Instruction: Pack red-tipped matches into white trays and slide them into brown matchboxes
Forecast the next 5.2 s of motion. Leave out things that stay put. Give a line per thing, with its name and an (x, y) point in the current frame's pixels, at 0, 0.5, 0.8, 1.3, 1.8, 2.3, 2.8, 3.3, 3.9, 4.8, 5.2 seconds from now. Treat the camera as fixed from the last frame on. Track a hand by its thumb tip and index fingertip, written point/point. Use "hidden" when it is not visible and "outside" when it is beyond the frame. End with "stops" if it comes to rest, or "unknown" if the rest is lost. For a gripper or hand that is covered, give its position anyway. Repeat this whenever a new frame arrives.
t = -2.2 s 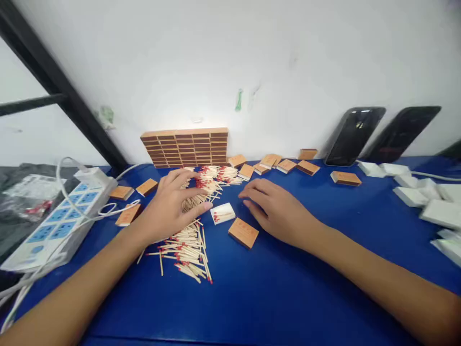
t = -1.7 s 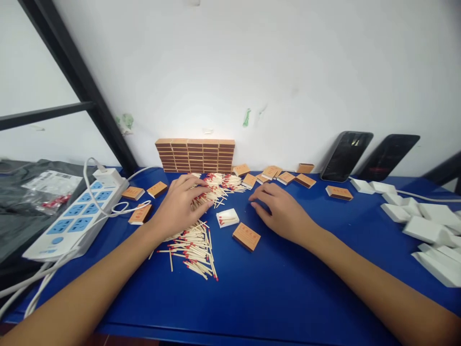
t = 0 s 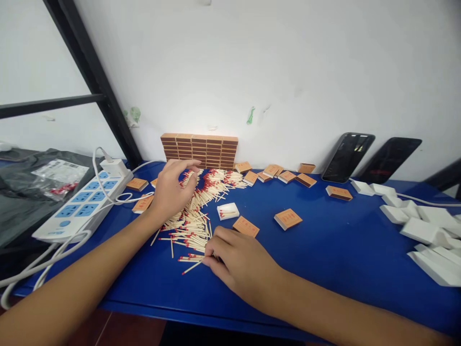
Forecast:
white matchbox tray: (228, 211) (227, 211) (230, 211) (231, 208) (227, 198) (227, 196) (227, 195) (234, 208) (229, 195) (224, 191) (223, 189)
small bunch of red-tipped matches: (200, 259) (239, 202) (232, 208) (231, 207) hidden hidden hidden hidden hidden hidden hidden
small bunch of red-tipped matches: hidden (193, 266) (193, 266) (193, 266) (193, 266) (197, 269) (192, 275) (233, 211) hidden hidden hidden
small bunch of red-tipped matches: hidden hidden hidden hidden hidden hidden hidden hidden (213, 249) (223, 246) (233, 247)
left hand: (195, 173)/(201, 164) (226, 210)/(225, 197) (228, 219)/(224, 209) (230, 217)/(224, 206) (224, 207)/(218, 195) (223, 206)/(217, 195) (225, 207)/(217, 195) (231, 218)/(226, 207) (228, 207)/(218, 199) (223, 200)/(215, 193) (223, 200)/(214, 193)
right hand: (205, 258)/(210, 261) (247, 199)/(249, 206) (243, 204)/(243, 209) (241, 207)/(238, 208) (223, 245)/(223, 243) (213, 258)/(217, 263) (196, 274)/(205, 273) (240, 203)/(241, 206) (223, 248)/(228, 252) (231, 244)/(233, 246) (240, 234)/(233, 238)

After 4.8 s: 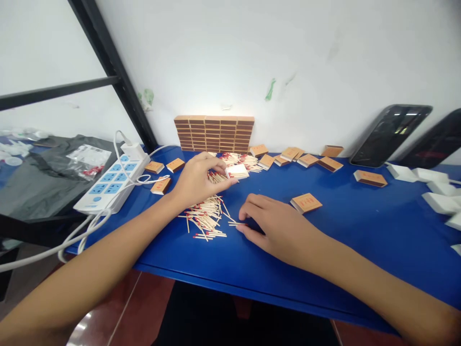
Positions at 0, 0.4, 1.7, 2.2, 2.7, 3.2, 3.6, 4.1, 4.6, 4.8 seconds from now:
white matchbox tray: (237, 172) (237, 170) (248, 189) (245, 182) (244, 184) (244, 188) (248, 186) (240, 175) (241, 179) (240, 180)
small bunch of red-tipped matches: (236, 224) (246, 226) (250, 191) hidden hidden hidden hidden hidden hidden hidden
red-tipped match: hidden hidden hidden (251, 216) (260, 221) (256, 206) (250, 183) hidden hidden hidden
small bunch of red-tipped matches: hidden hidden hidden hidden hidden hidden (215, 231) (212, 235) (225, 231) (227, 232)
left hand: (236, 181)/(228, 174) (236, 180)/(227, 174) (246, 201)/(241, 187) (244, 192)/(236, 183) (244, 193)/(236, 184) (244, 198)/(237, 190) (246, 195)/(241, 186) (240, 184)/(231, 178) stops
right hand: (244, 223)/(246, 225) (253, 213)/(246, 218) (260, 186)/(262, 189) (248, 204)/(256, 205) (257, 211)/(265, 213) (253, 199)/(259, 207) (258, 184)/(256, 188) (222, 232)/(227, 236) (236, 226)/(243, 232) (238, 228)/(245, 232)

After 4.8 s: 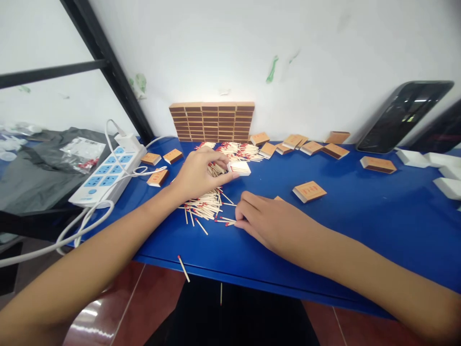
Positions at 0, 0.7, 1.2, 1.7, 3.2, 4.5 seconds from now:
white matchbox tray: (239, 168) (251, 181) (247, 172) (245, 175) (240, 166) (240, 166)
small bunch of red-tipped matches: (227, 222) (252, 179) hidden hidden hidden hidden
red-tipped match: (184, 268) (184, 268) (184, 268) (184, 268) (184, 268) (191, 256)
red-tipped match: (221, 293) (221, 293) (221, 293) hidden (213, 229) (205, 247)
left hand: (239, 175)/(231, 169) (248, 192)/(242, 180) (246, 182)/(238, 173) (245, 180)/(236, 174) (240, 175)/(231, 165) (240, 175)/(231, 167)
right hand: (237, 218)/(245, 222) (261, 175)/(262, 181) (257, 242)/(259, 252) (250, 321)/(238, 306) (218, 229)/(217, 233) (203, 263)/(207, 271)

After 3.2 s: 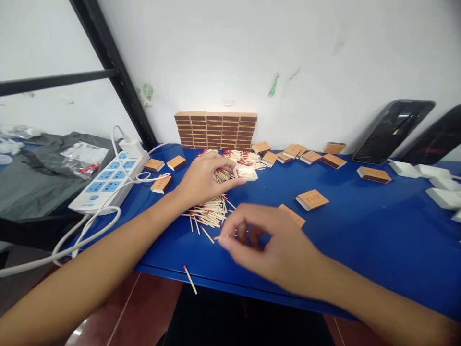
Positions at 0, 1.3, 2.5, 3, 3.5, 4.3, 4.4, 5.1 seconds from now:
white matchbox tray: (246, 174) (245, 174) (252, 179) (254, 183) (241, 168) (244, 174) stops
red-tipped match: (190, 280) (197, 266) (251, 181) (254, 182) hidden hidden hidden hidden
red-tipped match: (219, 237) (208, 255) (250, 182) (252, 183) hidden hidden hidden hidden
left hand: (246, 182)/(237, 173) (245, 183)/(236, 175) (247, 189)/(243, 175) (253, 193)/(249, 180) (242, 175)/(230, 170) (243, 180)/(235, 173) stops
right hand: (227, 237)/(227, 242) (210, 274)/(215, 281) (260, 177)/(262, 180) (255, 178)/(254, 181) (252, 201)/(251, 195) (256, 194)/(257, 196) (258, 194)/(259, 192) (248, 201)/(245, 199)

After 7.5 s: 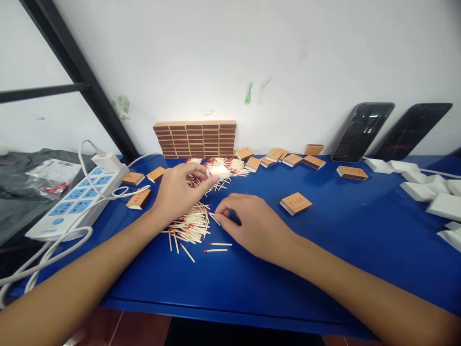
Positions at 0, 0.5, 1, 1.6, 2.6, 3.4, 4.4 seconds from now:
white matchbox tray: (218, 173) (218, 174) (221, 179) (230, 193) (221, 179) (228, 188) (224, 179)
small bunch of red-tipped matches: (215, 218) (225, 216) (239, 187) (230, 190) hidden hidden hidden
pair of red-tipped matches: (218, 247) (218, 247) (218, 247) (218, 247) (216, 248) (230, 190) hidden
left hand: (219, 180)/(209, 178) (219, 181)/(210, 180) (219, 185)/(211, 181) (227, 202)/(224, 190) (220, 186)/(213, 178) (226, 198)/(221, 186) (222, 186)/(217, 179)
right hand: (221, 215)/(221, 223) (233, 213)/(237, 219) (246, 187)/(243, 187) (239, 190)/(236, 194) (212, 249)/(215, 242) (240, 191)/(242, 194) (207, 224)/(209, 222)

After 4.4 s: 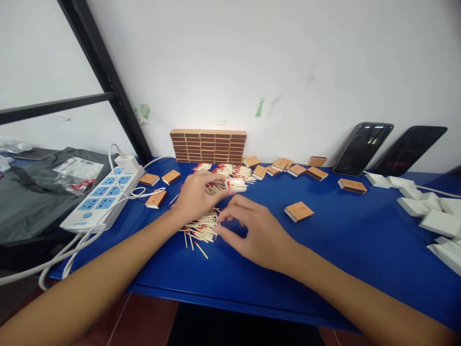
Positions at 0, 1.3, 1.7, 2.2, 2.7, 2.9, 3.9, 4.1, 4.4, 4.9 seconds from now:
white matchbox tray: (236, 185) (237, 194) (240, 196) (244, 197) (243, 195) (244, 193) (243, 194) (237, 186) stops
small bunch of red-tipped matches: (215, 227) (244, 205) (242, 194) (245, 194) (244, 192) (245, 190) hidden hidden hidden hidden
red-tipped match: hidden (240, 214) (240, 214) (240, 214) (240, 214) (240, 214) (240, 214) (240, 214) (230, 226) (231, 224)
left hand: (234, 191)/(229, 184) (236, 200)/(231, 190) (238, 203)/(234, 192) (240, 204)/(237, 193) (240, 202)/(236, 191) (242, 202)/(237, 191) (242, 202)/(236, 192) (238, 194)/(229, 187) stops
right hand: (221, 224)/(222, 223) (249, 202)/(248, 206) (253, 191)/(253, 197) (255, 187)/(253, 190) (252, 190)/(250, 193) (253, 188)/(251, 193) (251, 193)/(252, 197) (244, 206)/(248, 205) (236, 220)/(239, 225) (237, 219)/(241, 224)

